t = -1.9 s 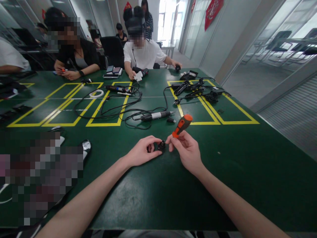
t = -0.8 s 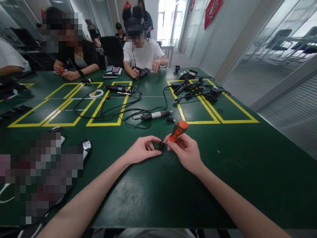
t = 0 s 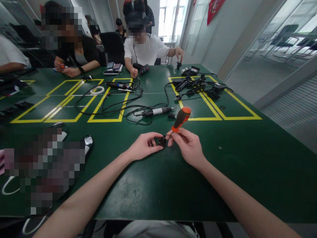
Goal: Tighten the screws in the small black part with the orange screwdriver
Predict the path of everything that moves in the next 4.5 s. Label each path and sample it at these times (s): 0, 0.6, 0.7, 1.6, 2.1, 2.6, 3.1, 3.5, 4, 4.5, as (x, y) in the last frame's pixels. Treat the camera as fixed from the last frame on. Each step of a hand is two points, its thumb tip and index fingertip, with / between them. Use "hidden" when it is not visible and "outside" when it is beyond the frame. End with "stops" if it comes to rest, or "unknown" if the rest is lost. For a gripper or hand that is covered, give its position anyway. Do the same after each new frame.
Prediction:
right hand: (171, 132)/(168, 138) (174, 129)/(169, 131) (175, 131)/(173, 131) (166, 132)/(169, 140) (164, 132)/(168, 141) (164, 134)/(167, 139) (168, 134)/(168, 135) (167, 135)/(169, 138) (170, 132)/(169, 136) (171, 132)/(168, 136)

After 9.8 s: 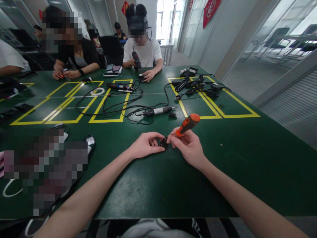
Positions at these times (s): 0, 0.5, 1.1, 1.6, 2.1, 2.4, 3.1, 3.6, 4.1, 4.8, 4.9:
orange and black screwdriver: (183, 129) (180, 122) (179, 124) (183, 124) (182, 124) (182, 128) (181, 128) (183, 127) (181, 128) (186, 129) (185, 128)

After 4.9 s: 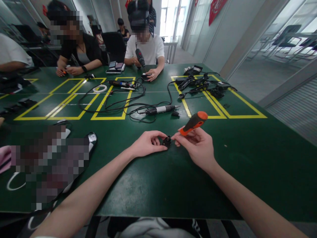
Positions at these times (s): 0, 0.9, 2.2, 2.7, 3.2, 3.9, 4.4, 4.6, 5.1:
right hand: (173, 137)/(177, 134) (178, 134)/(174, 132) (178, 133)/(175, 134) (180, 131)/(177, 135) (178, 133)/(175, 136) (177, 134)/(179, 134) (174, 137)/(178, 137) (179, 134)/(175, 136) (179, 134)/(175, 137)

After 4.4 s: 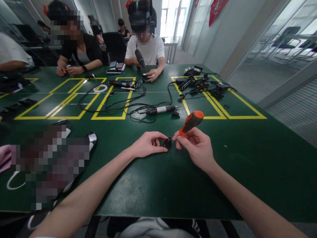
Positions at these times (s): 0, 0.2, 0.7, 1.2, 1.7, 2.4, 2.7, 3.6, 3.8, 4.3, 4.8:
orange and black screwdriver: (187, 126) (186, 125) (187, 125) (188, 125) (189, 124) (187, 125) (189, 124) (188, 127) (188, 124) (182, 120) (195, 124)
left hand: (169, 152)/(169, 142) (169, 151)/(169, 142) (168, 151)/(167, 142) (169, 151)/(167, 136) (169, 151)/(168, 142) (167, 150)/(169, 131) (164, 147)/(169, 139) (169, 150)/(170, 140) (169, 151)/(170, 141) (169, 148)/(169, 143) (168, 146)/(167, 141)
right hand: (175, 137)/(178, 137) (179, 134)/(176, 136) (179, 134)/(175, 137) (180, 134)/(177, 136) (180, 133)/(177, 136) (179, 135)/(177, 134) (180, 133)/(179, 135) (177, 135)/(179, 137) (180, 134)/(176, 136) (182, 129)/(183, 131) (190, 124)/(188, 124)

